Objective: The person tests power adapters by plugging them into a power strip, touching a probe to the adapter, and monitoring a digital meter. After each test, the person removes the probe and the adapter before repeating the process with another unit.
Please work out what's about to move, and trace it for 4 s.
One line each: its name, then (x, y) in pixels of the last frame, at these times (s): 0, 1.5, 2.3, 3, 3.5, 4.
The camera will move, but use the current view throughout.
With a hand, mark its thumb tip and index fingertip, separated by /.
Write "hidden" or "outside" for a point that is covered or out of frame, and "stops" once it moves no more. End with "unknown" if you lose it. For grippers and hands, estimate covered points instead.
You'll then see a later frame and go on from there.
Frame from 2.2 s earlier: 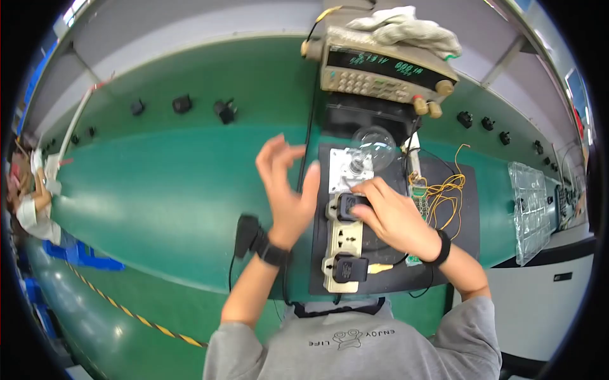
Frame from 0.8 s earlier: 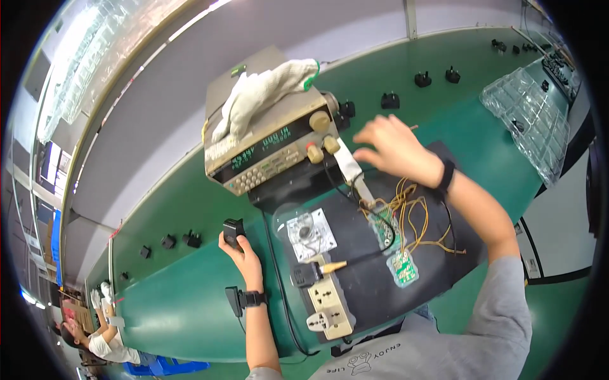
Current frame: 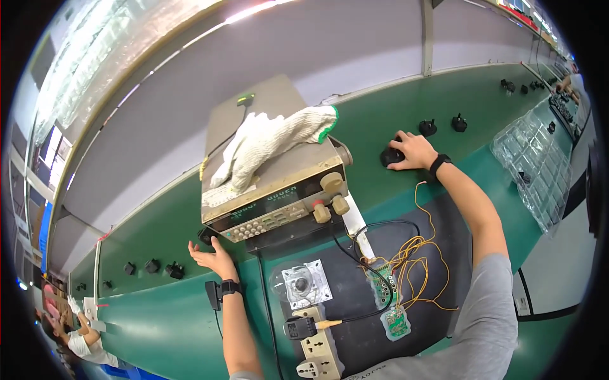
black power adapter: (207, 236) (175, 255) stops
black power adapter: (459, 123) (445, 164) (472, 208) (439, 297) stops
left hand: (213, 238)/(189, 242) (232, 254)/(207, 255) (235, 272)/(219, 269) (317, 335)/(304, 307) (316, 331)/(308, 308) unknown
right hand: (392, 167)/(394, 147) (439, 156)/(446, 155) (467, 219)/(470, 186) (343, 321)/(339, 308) (335, 321)/(333, 313) (337, 320)/(333, 314)

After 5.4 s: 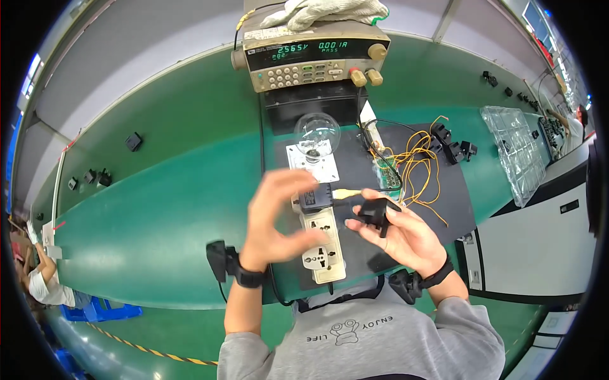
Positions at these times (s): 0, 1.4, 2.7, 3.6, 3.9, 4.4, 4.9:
black power adapter: (316, 197) (316, 197) (359, 221) (164, 128) stops
black power adapter: (375, 213) (325, 251) hidden (327, 262) stops
black power adapter: (453, 153) (453, 153) (453, 153) (433, 151) (357, 179) (318, 207) (309, 206)
yellow USB test probe: (345, 194) (345, 194) (353, 254) (358, 253) stops
left hand: (328, 233)/(313, 184) (300, 219)/(289, 176) (349, 241)/(346, 200) (226, 126)/(195, 125) (231, 166)/(208, 161) (246, 166)/(228, 159) (248, 165)/(234, 158)
right hand: (391, 203)/(362, 195) (332, 277)/(309, 250) (360, 259)/(352, 247) (434, 166)/(441, 137) (365, 198)/(347, 154) (340, 220)/(317, 194) (330, 216)/(306, 189)

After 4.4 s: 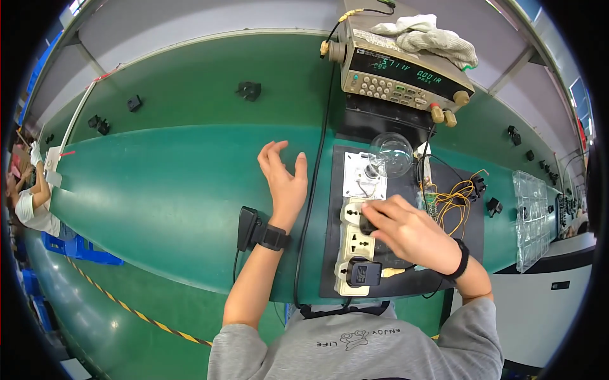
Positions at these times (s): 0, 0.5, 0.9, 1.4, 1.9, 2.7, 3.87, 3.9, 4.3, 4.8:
black power adapter: (364, 273) (364, 273) (364, 272) (386, 253) (283, 131) (219, 101) stops
black power adapter: (369, 220) (362, 217) (372, 212) (372, 212) (372, 212) (372, 212) (364, 213) (368, 220) (422, 247) (318, 162)
black power adapter: (483, 197) (483, 197) (483, 197) (483, 197) (480, 192) (416, 250) (364, 274) stops
yellow USB test probe: (391, 272) (391, 272) (392, 270) (391, 217) (399, 217) (399, 217) (405, 214) (406, 227) (393, 274) (395, 272)
left hand: (301, 156)/(284, 143) (307, 157)/(295, 145) (362, 289)/(366, 255) (368, 277)/(359, 228) (281, 129)/(266, 120) (280, 147)/(253, 137) (368, 227)/(369, 195) (369, 227)/(369, 195) (391, 265)/(400, 226) (302, 171)/(275, 145)
right hand: (384, 238)/(373, 208) (373, 231)/(362, 200) (398, 276)/(395, 260) (390, 225)/(386, 210) (473, 196)/(472, 171) (416, 266)/(425, 228) (412, 220)/(409, 208) (412, 230)/(408, 217) (388, 284)/(391, 266) (447, 225)/(463, 197)

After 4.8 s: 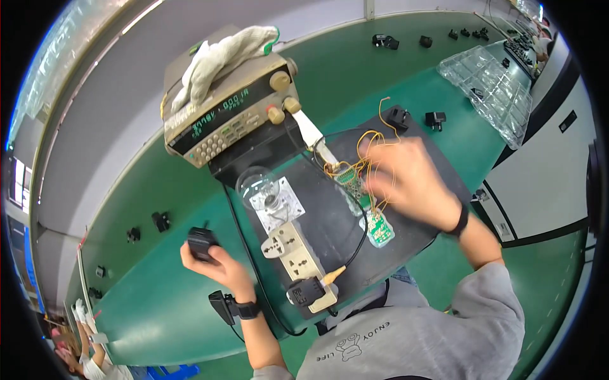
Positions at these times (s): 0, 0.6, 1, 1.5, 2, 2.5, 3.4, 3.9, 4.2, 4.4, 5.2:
black power adapter: (202, 243) (184, 196) (157, 220) stops
black power adapter: (305, 292) (305, 292) (305, 292) (305, 292) (310, 289) (285, 277) (187, 195) (177, 184) (159, 206) stops
black power adapter: (397, 118) (399, 138) (302, 224) (280, 243) stops
black power adapter: hidden hidden hidden hidden hidden hidden (361, 56) (368, 71) (396, 97) (404, 94) (320, 289)
black power adapter: hidden hidden hidden hidden hidden hidden (353, 53) hidden hidden hidden (423, 111)
yellow USB test probe: (333, 275) (333, 275) (333, 275) (333, 275) (339, 257) (308, 229) stops
left hand: (215, 244)/(192, 236) (198, 190)/(168, 203) (215, 221)/(192, 228) (218, 222)/(199, 222) (327, 301)/(307, 278) (301, 291)/(277, 262) (192, 196)/(177, 197) (184, 192)/(162, 203) (180, 195)/(163, 205) (187, 203)/(171, 212) (215, 220)/(197, 226)
right hand: (376, 194)/(369, 158) (404, 155)/(399, 121) (321, 236)/(289, 211) (300, 250)/(269, 229) (356, 256)/(351, 248) (323, 227)/(317, 222) (362, 69)/(365, 45) (370, 74)/(369, 66) (399, 105)/(401, 91) (401, 102)/(404, 88) (340, 299)/(293, 261)

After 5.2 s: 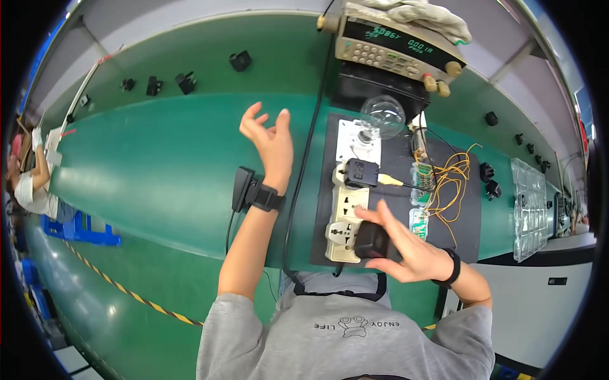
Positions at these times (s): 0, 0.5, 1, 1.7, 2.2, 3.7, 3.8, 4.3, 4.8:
black power adapter: (362, 173) (362, 173) (362, 173) (365, 174) (393, 199) (276, 77) stops
black power adapter: (371, 240) (352, 236) (349, 236) (353, 237) (353, 237) (353, 237) (353, 237) (353, 237) (342, 251)
black power adapter: (493, 189) (493, 189) (493, 189) (493, 189) (493, 189) (368, 180) (364, 174) (359, 173) (359, 173)
yellow USB test probe: (389, 180) (389, 180) (389, 180) (387, 234) (380, 241) (383, 238) (383, 238) (383, 238) (388, 181)
left hand: (284, 113)/(258, 105) (294, 112)/(273, 103) (348, 162)/(347, 138) (358, 191)/(357, 156) (384, 225)/(379, 179) (295, 122)/(278, 110) (294, 122)/(277, 110) (347, 209)/(348, 189) (352, 270)/(341, 222)
right hand: (369, 262)/(376, 197) (367, 256)/(354, 220) (368, 253)/(355, 222) (395, 239)/(396, 231) (382, 251)/(383, 241) (368, 204)/(380, 172) (363, 200)/(373, 170) (379, 224)/(380, 184) (394, 190)/(393, 182)

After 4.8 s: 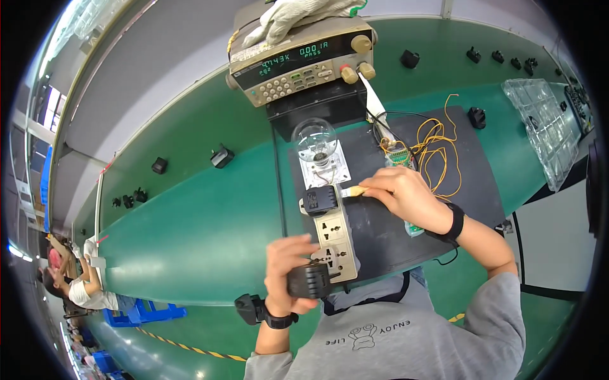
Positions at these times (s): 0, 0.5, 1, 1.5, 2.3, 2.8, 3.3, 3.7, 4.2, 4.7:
black power adapter: (308, 281) (307, 224) (234, 135) (221, 135) (196, 152) stops
black power adapter: (321, 199) (321, 199) (321, 199) (321, 199) (321, 199) (321, 199) (321, 199) (322, 192) (295, 195) (333, 211)
black power adapter: (409, 59) (409, 59) (409, 59) (405, 61) (338, 209) (329, 251) (329, 252) (334, 249) stops
yellow USB test probe: (355, 191) (348, 193) (349, 193) (349, 193) (349, 193) (349, 193) (349, 193) (357, 187) (368, 236) (352, 249)
left hand: (333, 292)/(312, 252) (303, 232)/(298, 205) (240, 137)/(219, 137) (231, 131)/(204, 140) (246, 178)/(224, 181) (253, 171)/(230, 173) (273, 177)/(249, 169) (331, 206)/(323, 181) (324, 211)/(303, 182) (339, 223)/(325, 190)
right hand: (370, 194)/(366, 187) (360, 200)/(355, 189) (416, 74)/(400, 54) (403, 65)/(408, 59) (387, 176)/(358, 164) (344, 272)/(352, 230) (342, 267)/(356, 233) (368, 190)/(365, 178) (382, 232)/(379, 223) (368, 251)/(365, 236)

